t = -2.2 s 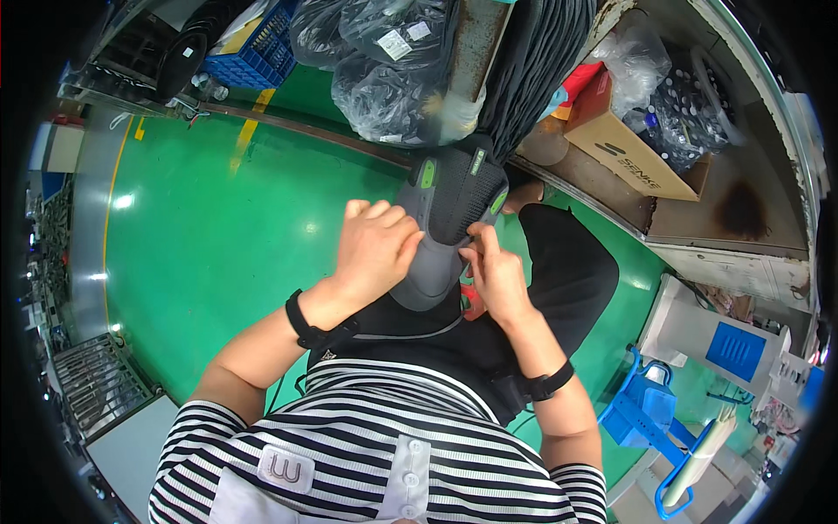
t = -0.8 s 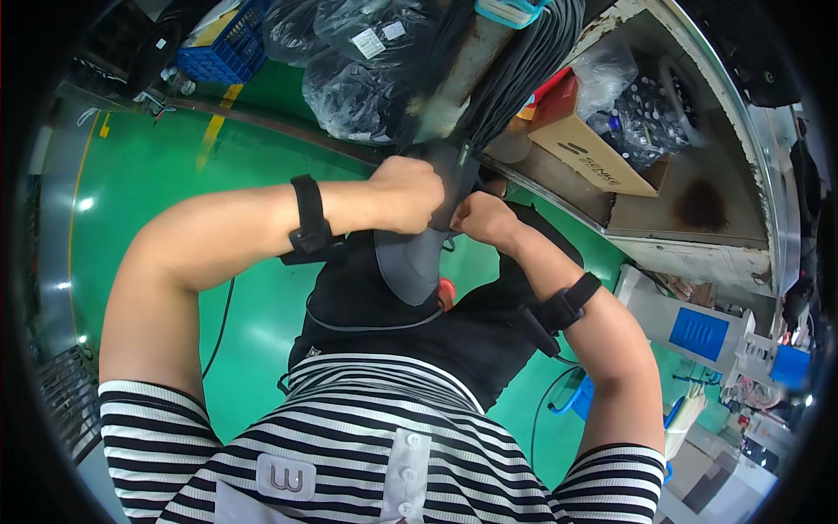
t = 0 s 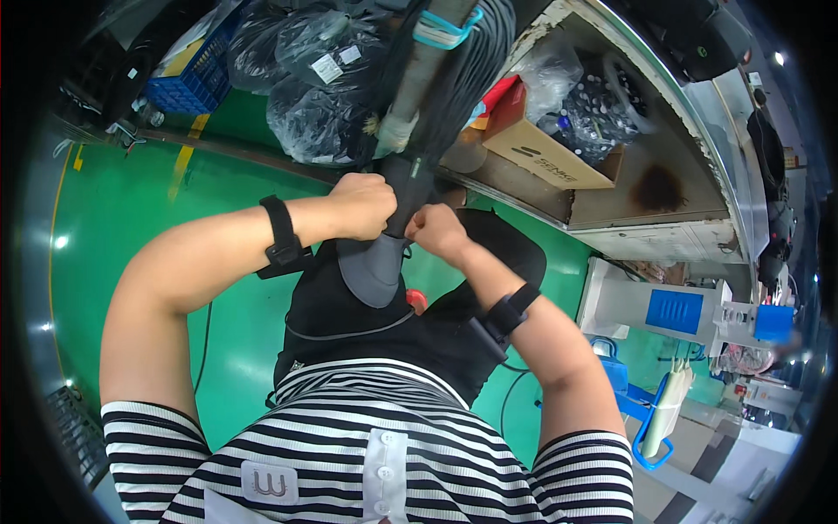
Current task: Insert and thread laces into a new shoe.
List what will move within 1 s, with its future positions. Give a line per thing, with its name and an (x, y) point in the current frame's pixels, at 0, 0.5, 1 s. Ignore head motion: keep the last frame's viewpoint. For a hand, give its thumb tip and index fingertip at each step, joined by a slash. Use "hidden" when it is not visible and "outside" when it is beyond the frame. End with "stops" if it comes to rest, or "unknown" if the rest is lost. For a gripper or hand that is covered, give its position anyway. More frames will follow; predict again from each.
left hand: (376, 225)/(372, 217) (377, 214)/(368, 210) (370, 209)/(363, 211)
right hand: (412, 235)/(409, 235) (402, 233)/(404, 239) (397, 219)/(390, 222)

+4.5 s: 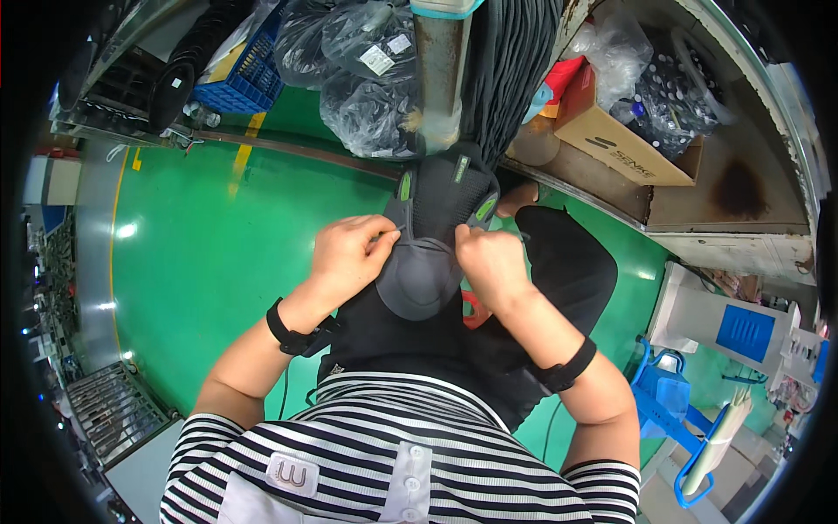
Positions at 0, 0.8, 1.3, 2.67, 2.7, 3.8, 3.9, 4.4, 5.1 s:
grey shoe upper with green accents: (432, 233) (434, 232) (429, 233) (434, 232) (433, 232) (430, 230) (430, 229) (439, 230) (453, 235)
grey shoelace: (424, 244) (433, 240) (437, 242) (440, 239) (439, 239) (434, 238) (435, 236) (453, 244) (467, 247)
left hand: (394, 234)/(390, 232) (397, 228)/(398, 216) (442, 204)/(433, 209) (397, 212)/(398, 206) (396, 213)/(397, 208) (403, 220)/(413, 202) (398, 221)/(403, 205) (448, 206)/(436, 194) (426, 202)/(433, 187)
right hand: (476, 249)/(474, 245) (475, 250)/(482, 239) (465, 233)/(471, 232) (483, 238)/(482, 243) (483, 239)/(482, 244) (483, 234)/(489, 230) (480, 238)/(489, 235) (388, 367)/(396, 361) (546, 266)/(539, 254)

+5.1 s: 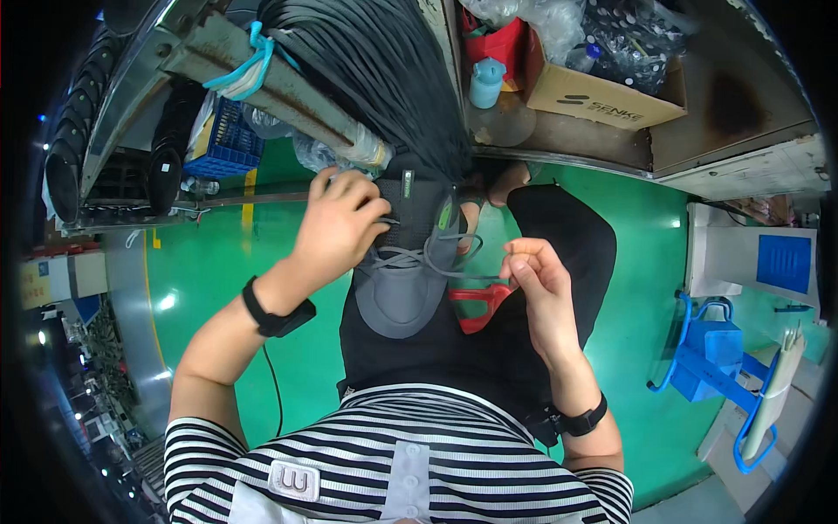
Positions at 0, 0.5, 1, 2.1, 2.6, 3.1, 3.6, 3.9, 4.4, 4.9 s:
grey shoe upper with green accents: (406, 252) (408, 254) (396, 259) (386, 245) (396, 253) (395, 256) (402, 252) stops
grey shoelace: (426, 259) (425, 263) (402, 256) (394, 248) (406, 248) (406, 255) (408, 251) (404, 248) (408, 248) (396, 248)
left hand: (381, 225)/(381, 209) (411, 240)/(421, 220) (420, 196)/(412, 194) (276, 188)/(272, 193) (378, 273)/(388, 257) (380, 250)/(382, 241) (381, 271)/(381, 267) (378, 272)/(388, 262) (334, 251)/(342, 224) (314, 230)/(321, 214)
right hand: (513, 259)/(505, 247) (456, 250)/(453, 248) (434, 218)/(430, 215) (621, 189)/(618, 196) (448, 263)/(445, 244) (428, 246)/(432, 240) (432, 246)/(436, 244) (430, 240)/(439, 243) (454, 261)/(455, 246) (430, 259)/(428, 251)

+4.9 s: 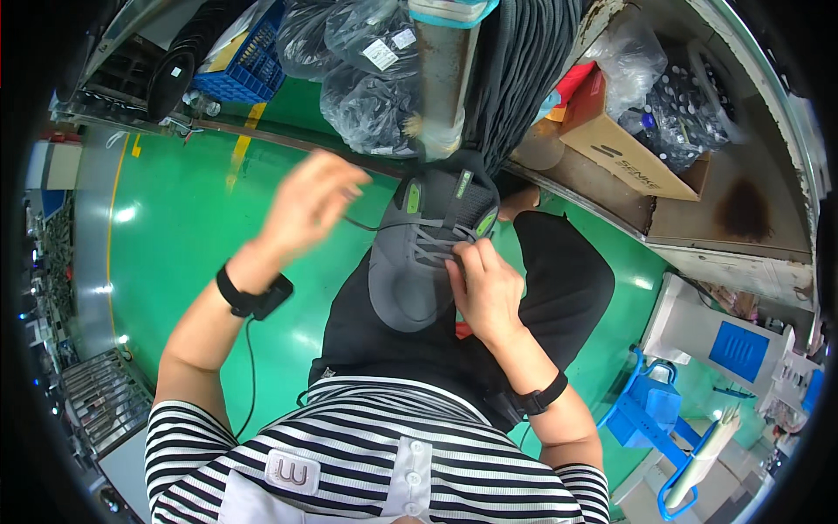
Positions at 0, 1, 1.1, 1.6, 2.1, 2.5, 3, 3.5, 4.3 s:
left hand: (347, 195)/(363, 180) (270, 167)/(283, 167) (243, 165)/(254, 164) (403, 210)/(402, 206) (402, 207)/(400, 207) (418, 207)/(418, 201) (404, 219)/(408, 212) (422, 218)/(435, 191) (396, 184)/(395, 182)
right hand: (456, 260)/(460, 253) (643, 300)/(635, 289) (653, 318)/(647, 306) (487, 237)/(489, 238) (486, 240)/(491, 234) (489, 235)/(484, 211) (469, 227)/(473, 226) (443, 241)/(433, 244) (495, 231)/(499, 234)

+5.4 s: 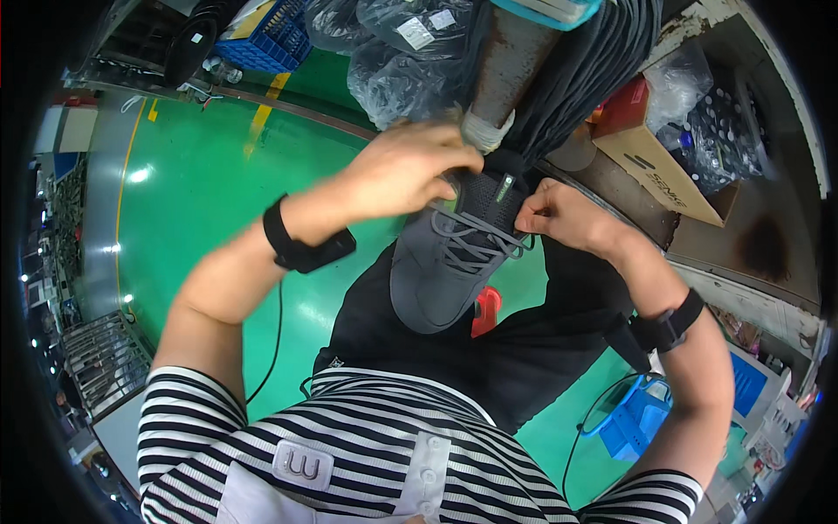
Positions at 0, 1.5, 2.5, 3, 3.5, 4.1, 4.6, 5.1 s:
grey shoe upper with green accents: hidden hidden (502, 295) (461, 244) stops
grey shoelace: hidden hidden hidden hidden (452, 382) (362, 326) (347, 346) (482, 378)
right hand: (521, 227)/(522, 223) (764, 251)/(782, 211) (634, 222)/(605, 192) (550, 115)/(579, 96) (496, 364)/(495, 362) (695, 374)/(694, 359) (700, 350)/(703, 338) (489, 278)/(488, 278)

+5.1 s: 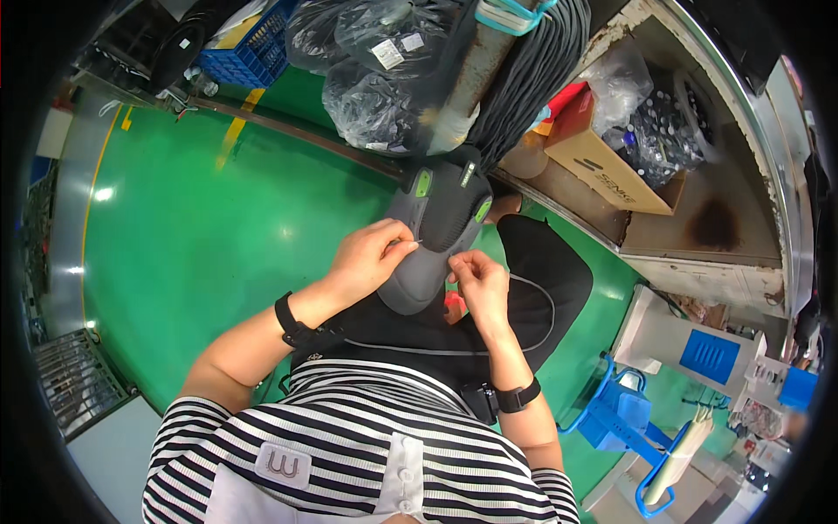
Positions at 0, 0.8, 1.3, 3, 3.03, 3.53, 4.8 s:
grey shoe upper with green accents: (435, 229) (428, 236) (433, 231) (433, 226) (433, 226) (448, 216) (448, 216)
grey shoelace: (458, 352) (416, 349) (391, 337) (381, 334) (381, 335) (394, 337) (564, 342)
left hand: (412, 243)/(406, 243) (402, 238)/(415, 225) (412, 228)/(408, 217) (397, 223)/(392, 218) (398, 220)/(392, 219) (430, 214)/(437, 198) (438, 296)/(457, 275)
right hand: (456, 260)/(454, 262) (457, 251)/(459, 233) (460, 246)/(465, 232) (430, 227)/(424, 229) (429, 228)/(424, 229) (418, 223)/(410, 214) unknown

